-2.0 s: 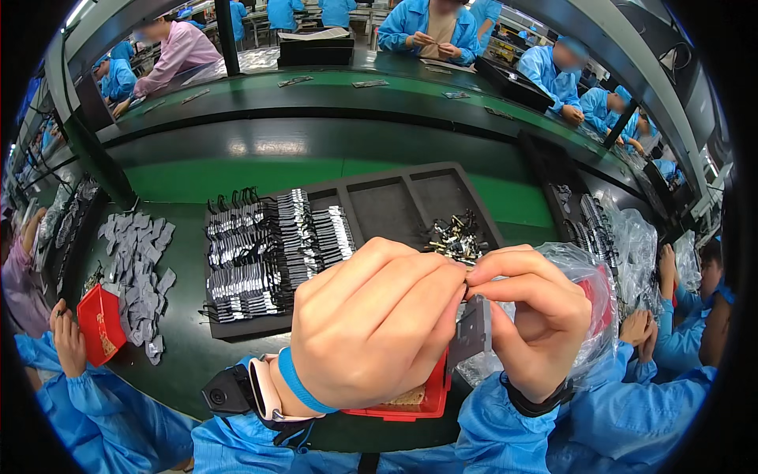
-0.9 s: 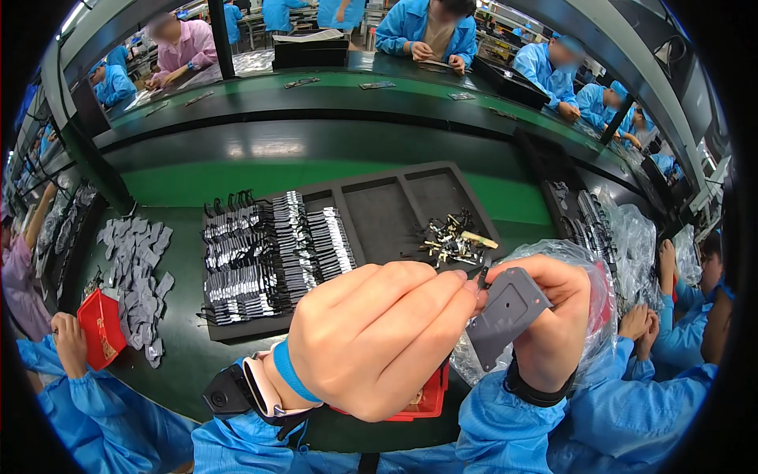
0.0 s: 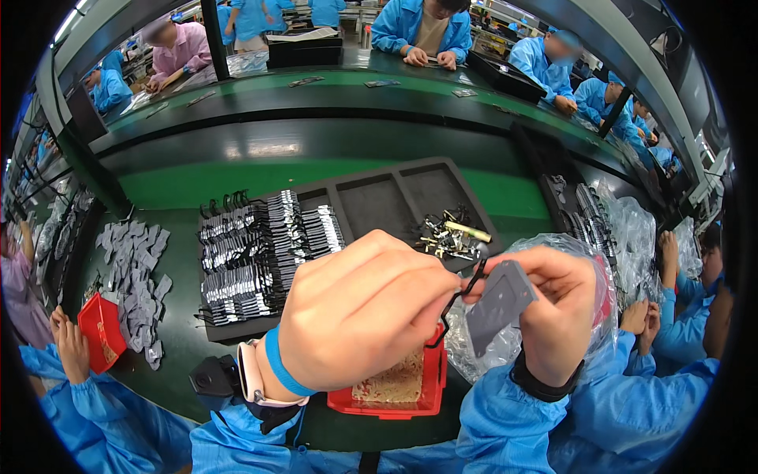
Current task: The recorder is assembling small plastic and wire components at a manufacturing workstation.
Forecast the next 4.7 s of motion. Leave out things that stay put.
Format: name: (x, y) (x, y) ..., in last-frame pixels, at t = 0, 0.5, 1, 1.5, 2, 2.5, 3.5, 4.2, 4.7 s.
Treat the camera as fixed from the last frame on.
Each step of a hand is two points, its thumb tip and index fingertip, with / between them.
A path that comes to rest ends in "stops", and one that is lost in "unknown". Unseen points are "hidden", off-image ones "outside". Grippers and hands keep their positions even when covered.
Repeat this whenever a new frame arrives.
gray plastic plate with attached flex cable: (499, 305) (542, 261) (535, 261) (531, 262) (529, 277) (426, 287) (436, 299) (426, 294) (415, 287)
left hand: (426, 286)/(447, 277) (409, 344)/(407, 340) (407, 344)/(404, 335) (416, 335)/(414, 333) (461, 313)/(478, 324) (412, 275)/(408, 244) (422, 304)/(429, 270) (449, 317)/(436, 272) (429, 299)/(410, 273)
right hand: (500, 273)/(485, 257) (551, 237)/(538, 223) (543, 240)/(531, 224) (539, 239)/(528, 226) (545, 250)/(554, 233) (467, 318)/(476, 290) (451, 324)/(458, 300) (451, 313)/(464, 299) (434, 318)/(452, 293)

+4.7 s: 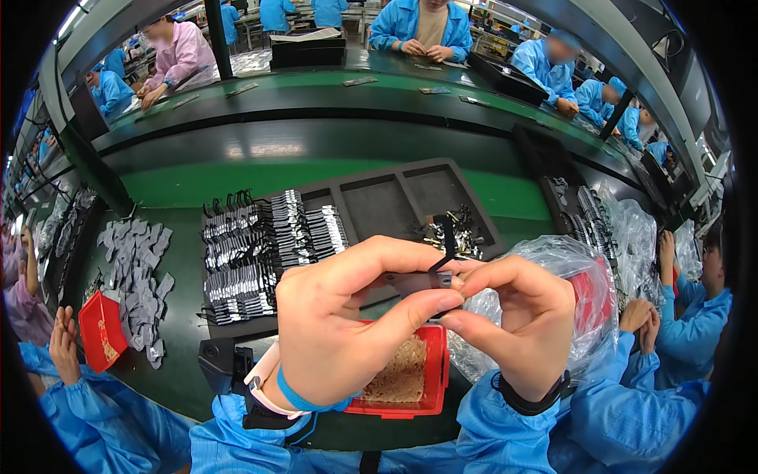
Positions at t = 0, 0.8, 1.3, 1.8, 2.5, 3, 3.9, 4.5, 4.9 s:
gray plastic plate with attached flex cable: (424, 286) (429, 286) (465, 298) (475, 302) (489, 279) (469, 280) (479, 278) (477, 290) (468, 316)
left hand: (438, 298)/(419, 271) (454, 298)/(417, 273) (442, 311)/(450, 305) (445, 320)/(460, 300) (435, 297)/(444, 266) (440, 293)/(441, 243) (447, 300)/(454, 274) (432, 297)/(449, 275) (431, 288)/(440, 275)
right hand: (442, 317)/(459, 292) (447, 312)/(464, 286) (464, 314)/(482, 294) (469, 305)/(486, 292) (471, 296)/(494, 268) (461, 290)/(478, 266) (469, 283)/(485, 256) (475, 287)/(477, 264) (471, 310)/(460, 291)

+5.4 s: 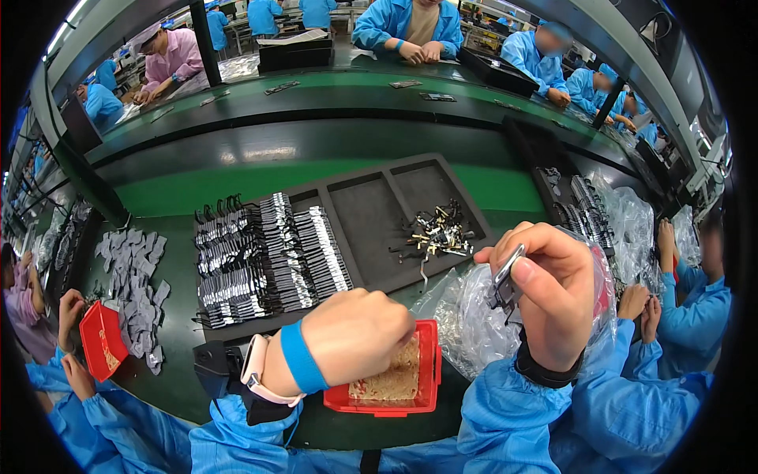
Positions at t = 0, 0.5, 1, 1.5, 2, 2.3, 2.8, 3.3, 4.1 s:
gray plastic plate with attached flex cable: (507, 280) (462, 267) (442, 278) (450, 288) (450, 297) (453, 295) (460, 302) (456, 306) (468, 307)
left hand: (391, 340)/(390, 337) (400, 284)/(410, 268) (404, 286)/(424, 259) (408, 293)/(429, 273) (410, 298)/(435, 277) (417, 293)/(436, 272) (410, 331)/(445, 290) (418, 313)/(444, 304) (448, 320)/(444, 289)
right hand: (508, 269)/(499, 253) (475, 263)/(473, 238) (433, 284)/(444, 267) (447, 292)/(447, 281) (459, 300)/(454, 281) (461, 298)/(457, 279) (463, 309)/(461, 289) (460, 305)/(465, 299) (449, 309)/(457, 290)

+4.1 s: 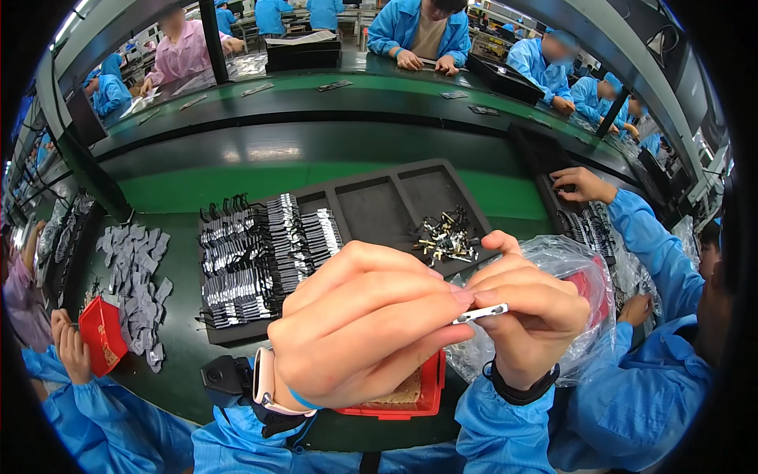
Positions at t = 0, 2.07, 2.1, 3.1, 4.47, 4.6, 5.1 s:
gray plastic plate with attached flex cable: (478, 314) (488, 322) (489, 317) (344, 198) (320, 211) (321, 211) hidden
left hand: (458, 326)/(457, 296) (445, 324)/(465, 314) (447, 319)/(468, 309) (312, 209)/(313, 192) (320, 208)/(324, 203) (320, 207)/(324, 204) (322, 195)/(327, 188)
right hand: (459, 315)/(469, 297) (462, 320)/(469, 308) (462, 316)/(468, 304) (469, 253)/(479, 195) (528, 244)/(525, 215) (519, 236)/(517, 210) (445, 256)/(437, 245)

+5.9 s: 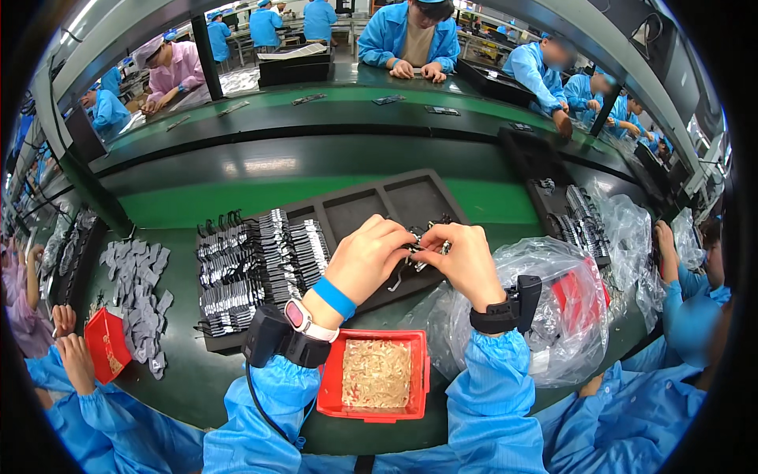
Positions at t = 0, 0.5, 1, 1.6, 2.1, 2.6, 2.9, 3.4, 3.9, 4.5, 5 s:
black flex cable with white tab: (415, 246) (421, 246) (405, 232) (366, 208) (385, 220) (386, 241) (409, 242) (410, 261) (434, 260) (432, 251) (419, 289)
gray plastic plate: hidden hidden hidden (512, 316) (522, 303) (398, 279) (398, 285) (415, 290) (424, 302) (383, 251) (395, 259)
left hand: (405, 251)/(408, 240) (399, 247)/(401, 241) (388, 235)/(389, 228) (341, 222)/(336, 211) (355, 245)/(370, 239) (383, 277)/(388, 258) (376, 276)/(385, 255) (394, 284)/(402, 266) (400, 288)/(411, 273) (361, 244)/(353, 226) (388, 286)/(397, 273)
right hand: (419, 256)/(427, 245) (436, 242)/(441, 238) (459, 235)/(472, 216) (510, 328)/(511, 309) (528, 306)/(532, 298) (413, 291)/(412, 270) (404, 260)/(391, 235) (418, 277)/(401, 246) (423, 280)/(412, 255) (439, 257)/(440, 237) (425, 290)/(420, 276)

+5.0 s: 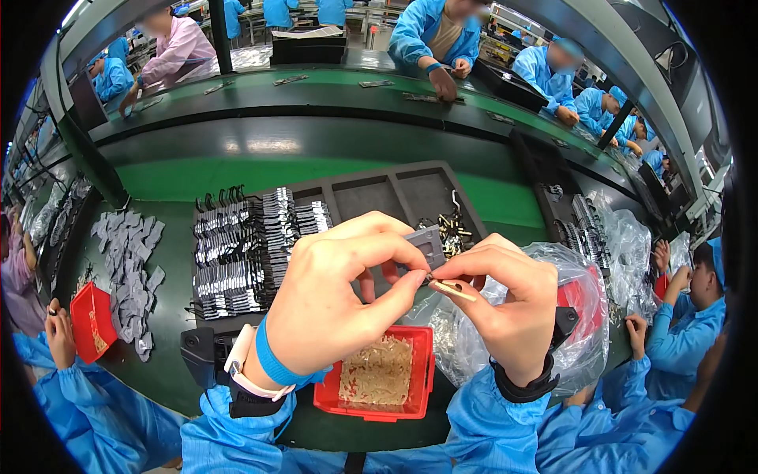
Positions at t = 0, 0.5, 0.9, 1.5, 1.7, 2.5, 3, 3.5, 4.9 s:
black flex cable with white tab: (442, 284) (497, 328) (543, 293) (465, 282) (474, 285) (496, 273) (498, 271) (497, 270) (465, 238)
gray plastic plate: (420, 250) (429, 288) (412, 344) (436, 254) (447, 262) (450, 274) (452, 273) (455, 273) (431, 248)
left hand: (410, 279)/(421, 265) (406, 306)/(413, 302) (387, 345)/(388, 340) (423, 296)/(436, 224) (433, 311)/(446, 228) (444, 317)/(453, 226) (445, 309)/(454, 225) (448, 302)/(459, 225) (429, 281)/(428, 193)
right hand: (446, 286)/(444, 270) (463, 312)/(467, 291) (499, 293)/(520, 275) (462, 292)/(463, 271) (470, 292)/(471, 277) (465, 299)/(471, 292) (464, 297)/(473, 292) (461, 294)/(475, 288) (454, 283)/(478, 258)

